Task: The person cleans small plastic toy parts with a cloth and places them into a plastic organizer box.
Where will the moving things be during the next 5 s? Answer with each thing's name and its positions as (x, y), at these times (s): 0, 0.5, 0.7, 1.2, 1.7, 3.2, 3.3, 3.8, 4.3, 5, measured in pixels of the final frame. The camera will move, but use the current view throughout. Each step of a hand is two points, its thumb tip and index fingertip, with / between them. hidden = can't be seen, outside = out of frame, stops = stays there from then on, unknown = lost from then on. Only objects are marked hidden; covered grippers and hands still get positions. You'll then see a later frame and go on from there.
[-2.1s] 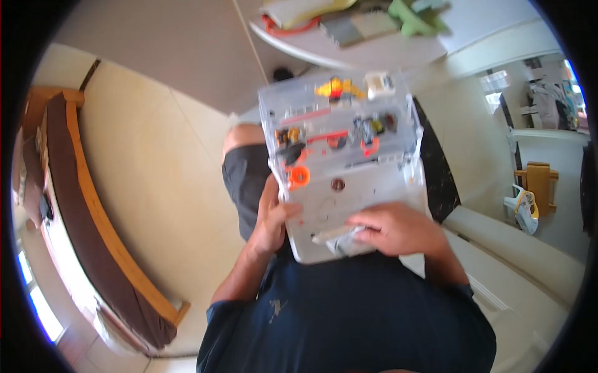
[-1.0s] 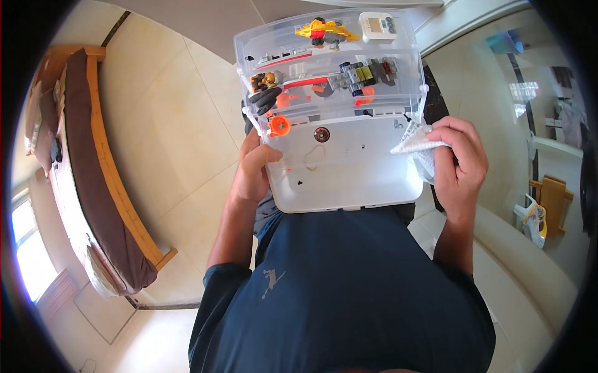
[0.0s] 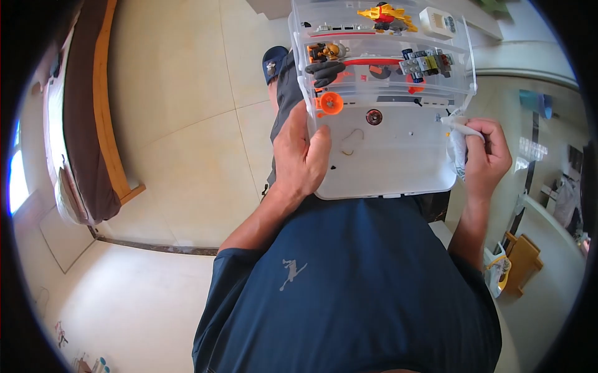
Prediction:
clear plastic tiered organizer box: (385, 98) (370, 98) (374, 97) (371, 96) (382, 89) stops
white printed cloth: (457, 140) (441, 142) (442, 139) (440, 141) (429, 144) (409, 146) (405, 141) (435, 142) (426, 139) (413, 118)
small orange toy figure: (330, 103) (330, 103) (325, 99) (370, 109) (402, 108) (417, 121) (413, 110) (454, 157) (443, 133) (429, 134)
left hand: (317, 129)/(316, 101) (306, 119)/(288, 97) (314, 120)/(313, 106) (348, 123)/(348, 112) (373, 113)/(380, 108) (394, 122)/(400, 112) (381, 113)/(392, 102) (408, 150)/(423, 140) (393, 121)/(409, 115) (396, 134)/(408, 126)
right hand: (474, 134)/(469, 129) (459, 138)/(457, 132) (459, 139)/(458, 133) (460, 138)/(459, 129) (429, 132)/(446, 107) (413, 117)/(418, 105) (411, 110)/(416, 95) (455, 119)/(446, 108) (424, 141)/(436, 119) (421, 130)/(414, 110)

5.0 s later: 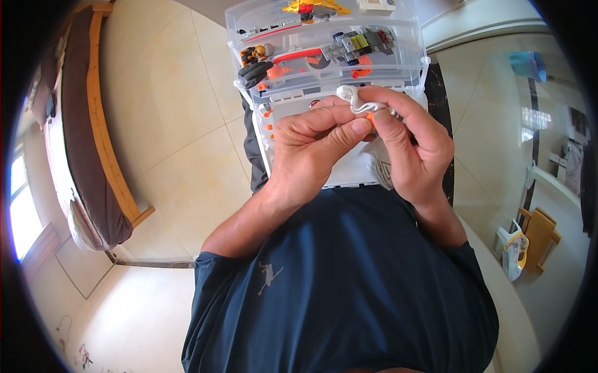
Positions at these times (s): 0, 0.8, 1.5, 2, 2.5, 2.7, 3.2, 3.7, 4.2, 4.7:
white printed cloth: (366, 104) (389, 151) (384, 149) (383, 151) (381, 156) (377, 147) (374, 145) (367, 153) (349, 136) (365, 143)
small orange toy figure: (369, 118) (375, 105) (374, 109) (372, 112) (367, 116) (365, 109) (363, 107) (356, 115) stops
left hand: (356, 124)/(369, 113) (356, 107)/(375, 103) (377, 130)/(377, 102) (366, 120)/(365, 87) (365, 118)/(372, 88) (362, 124)/(349, 91) (364, 124)/(341, 85) (361, 128)/(341, 98) (343, 108)/(351, 95) (342, 123)/(340, 100)
right hand: (377, 115)/(366, 95) (400, 98)/(393, 84) (392, 99)/(388, 87) (386, 106)/(387, 85) (380, 104)/(376, 89) (383, 100)/(378, 86) (385, 98)/(381, 81) (375, 119)/(373, 104) (357, 123)/(358, 98) (366, 115)/(368, 96)

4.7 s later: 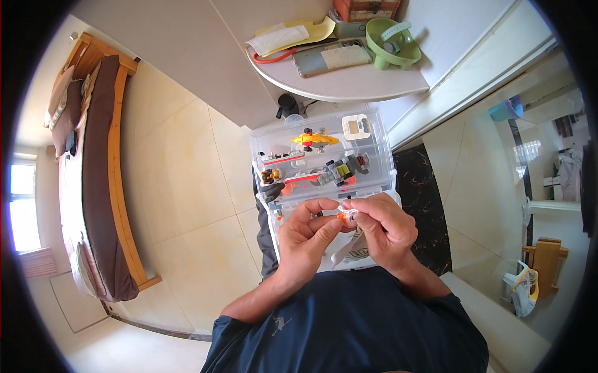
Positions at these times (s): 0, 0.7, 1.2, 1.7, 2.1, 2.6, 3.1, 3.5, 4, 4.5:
white printed cloth: (352, 238) (344, 229) (349, 237) (348, 241) (345, 241) (350, 247) (358, 245) (360, 245) (354, 240) (352, 233)
small orange toy figure: (346, 218) hidden hidden hidden hidden hidden (353, 225) (356, 225) (347, 234) (346, 238)
left hand: (335, 223)/(333, 204) (337, 231)/(333, 216) (339, 235)/(332, 223) (339, 233)/(327, 223) (336, 232)/(323, 226) (343, 236)/(330, 231) (353, 239)/(345, 234) (351, 234)/(345, 221) (309, 82)/(294, 51) (317, 81)/(305, 49)
right hand: (353, 216)/(353, 201) (349, 232)/(342, 208) (347, 234)/(342, 222) (347, 238)/(342, 222) (344, 238)/(341, 224) (348, 238)/(344, 223) (358, 220)/(351, 208) (363, 218)/(356, 212) (350, 229)/(346, 222) (348, 231)/(346, 221)

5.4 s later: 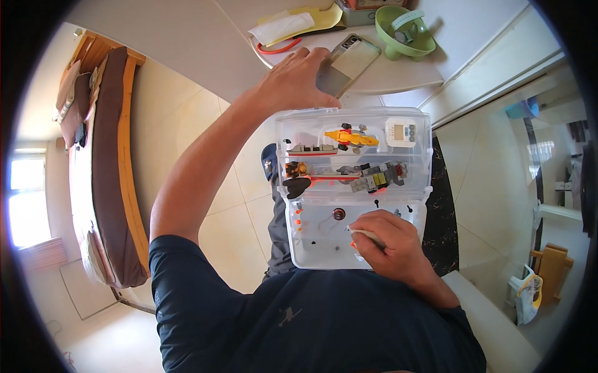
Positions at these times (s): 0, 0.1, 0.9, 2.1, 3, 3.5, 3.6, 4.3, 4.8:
grey-green smartphone: (344, 67) (344, 66) (343, 64) (328, 67) (331, 66) (334, 67) stops
left hand: (333, 105)/(322, 56) (331, 106)/(324, 56) (342, 79)/(326, 48) (345, 75)/(316, 27) (347, 74)/(321, 32) (349, 76)/(322, 33) (349, 77)/(321, 32) (340, 92)/(316, 42) (344, 85)/(316, 33)

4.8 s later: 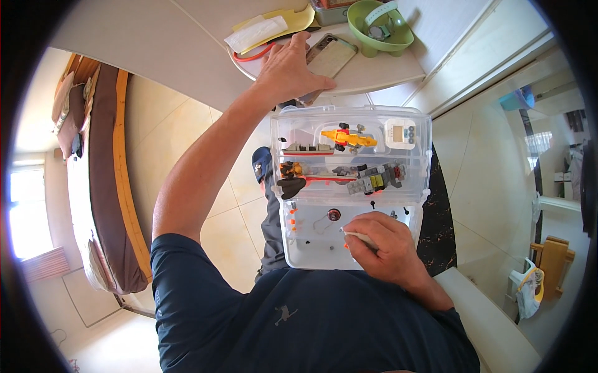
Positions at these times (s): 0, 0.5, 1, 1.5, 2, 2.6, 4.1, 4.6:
white printed cloth: hidden (359, 239) (359, 238) (358, 238) (358, 237) (355, 234) (356, 248) (361, 262)
small orange toy figure: hidden (346, 245) (345, 246) hidden hidden hidden (355, 228) (352, 238)
left hand: (332, 86)/(303, 35) (332, 85)/(308, 34) (332, 81)/(308, 34) (335, 80)/(307, 33) (329, 74)/(300, 33) (297, 71)/(275, 50) (353, 236)/(357, 236) (351, 249)/(356, 241)

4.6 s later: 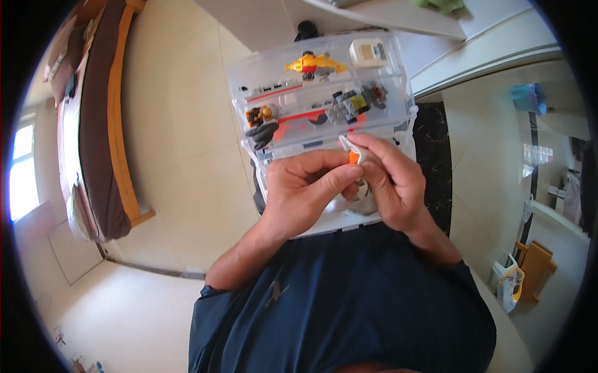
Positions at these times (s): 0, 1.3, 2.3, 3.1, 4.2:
white printed cloth: (363, 186) (356, 252) (350, 249) (354, 239) (363, 245)
small orange toy figure: (354, 158) (342, 238) (342, 230) (344, 210) (361, 228)
left hand: (354, 169)/(359, 163) (343, 245)/(345, 240) (334, 207)/(349, 226) (337, 218)/(349, 211) (357, 241)/(362, 227)
right hand: (363, 163)/(355, 137) (354, 232)/(347, 222) (352, 228)/(350, 213) (358, 212)/(365, 193) (366, 218)/(364, 207)

